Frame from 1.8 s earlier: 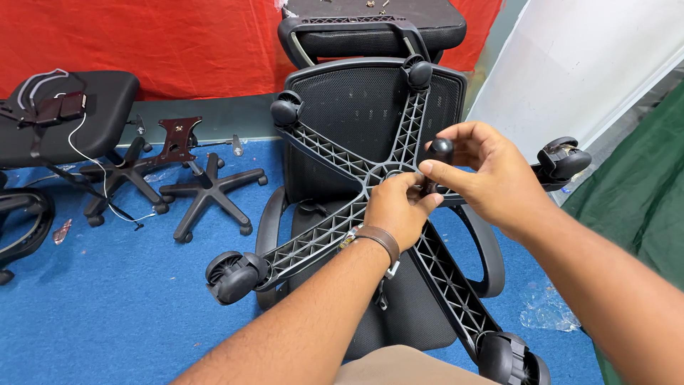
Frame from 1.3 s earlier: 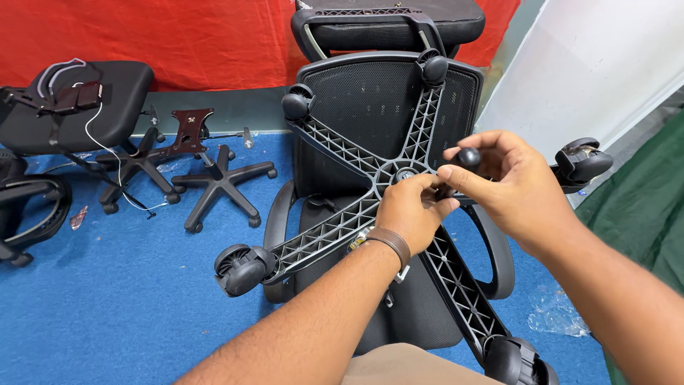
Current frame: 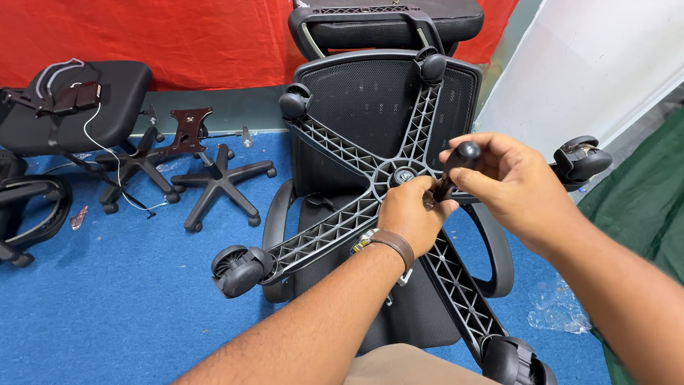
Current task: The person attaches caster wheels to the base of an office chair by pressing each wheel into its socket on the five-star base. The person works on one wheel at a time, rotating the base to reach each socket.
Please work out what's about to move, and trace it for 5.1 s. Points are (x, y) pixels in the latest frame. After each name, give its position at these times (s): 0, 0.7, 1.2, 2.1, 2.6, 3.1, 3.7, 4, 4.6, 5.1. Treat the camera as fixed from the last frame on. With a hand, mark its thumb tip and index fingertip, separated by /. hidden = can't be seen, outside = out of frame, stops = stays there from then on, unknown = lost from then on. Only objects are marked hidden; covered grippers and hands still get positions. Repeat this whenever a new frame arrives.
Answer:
right hand: (455, 171)/(452, 147) (449, 170)/(457, 153) (449, 172)/(455, 158) (453, 177)/(449, 147) (451, 176)/(445, 152) (448, 175)/(448, 153) (445, 175)/(462, 153) (449, 174)/(454, 159) (447, 173)/(459, 163) (445, 171)/(463, 162)

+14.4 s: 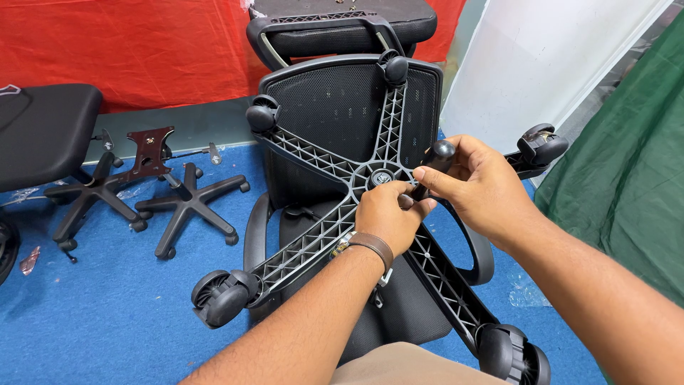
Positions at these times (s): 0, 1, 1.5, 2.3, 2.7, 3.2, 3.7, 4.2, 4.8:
black-handled screwdriver: (434, 165) (431, 171) (431, 170) (430, 168) (430, 167) (436, 169) (446, 159) (438, 144) (424, 149)
left hand: (434, 204)/(420, 199) (430, 209)/(416, 203) (430, 207)/(413, 201) (431, 207)/(414, 198) (430, 205)/(418, 193) (432, 204)/(420, 189) (426, 207)/(406, 178) (299, 261)/(277, 267) (323, 272)/(307, 278)
right hand: (420, 172)/(429, 165) (423, 184)/(420, 169) (420, 184)/(420, 169) (421, 181)/(423, 176) (425, 179)/(419, 162) (425, 173)/(420, 155) (432, 157)/(438, 141) (427, 136)/(437, 118) (412, 146)/(420, 130)

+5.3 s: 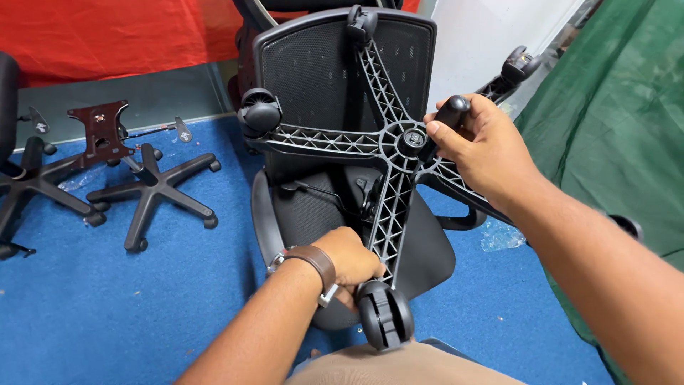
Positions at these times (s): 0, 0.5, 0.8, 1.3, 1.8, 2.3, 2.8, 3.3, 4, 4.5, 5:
black-handled screwdriver: (442, 125) (439, 124) (448, 122) (450, 134) (446, 136) (456, 136) (462, 143) (466, 142) (461, 143) (468, 146) (467, 147)
black five-star chair base with casters: (411, 141) (402, 140) (398, 139) (407, 142) (403, 146) stops
left hand: (382, 271)/(373, 280) (409, 281)/(408, 291) (441, 276)/(425, 292) (436, 176)/(408, 151) (447, 161)/(441, 150) (447, 167)/(445, 160) (453, 173)/(448, 159) (456, 173)/(444, 161) (456, 172)/(448, 160) (455, 176)/(448, 165) (456, 177)/(448, 166)
right hand: (433, 126)/(440, 115) (427, 130)/(430, 118) (435, 126)/(440, 117) (448, 144)/(434, 128) (438, 141)/(452, 116) (461, 143)/(452, 118) (458, 149)/(456, 128) (460, 138)/(471, 128) (450, 145)/(462, 134) (455, 153)/(450, 130) (459, 154)/(450, 128)

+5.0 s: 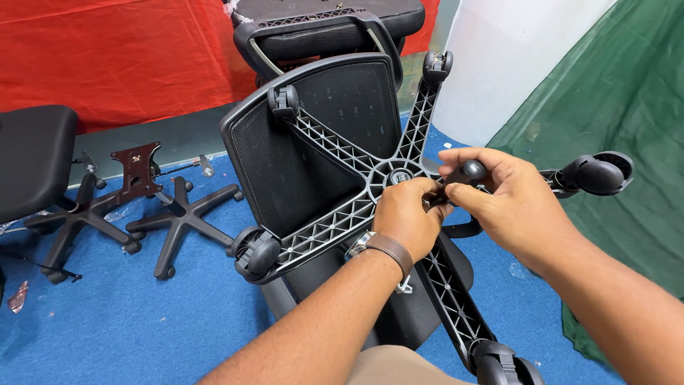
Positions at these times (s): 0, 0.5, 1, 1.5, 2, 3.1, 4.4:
right hand: (448, 187)/(441, 162) (449, 189)/(439, 161) (444, 191)/(443, 169) (438, 185)/(455, 175) (445, 187)/(442, 159) (441, 184)/(434, 163) (437, 189)/(438, 172)

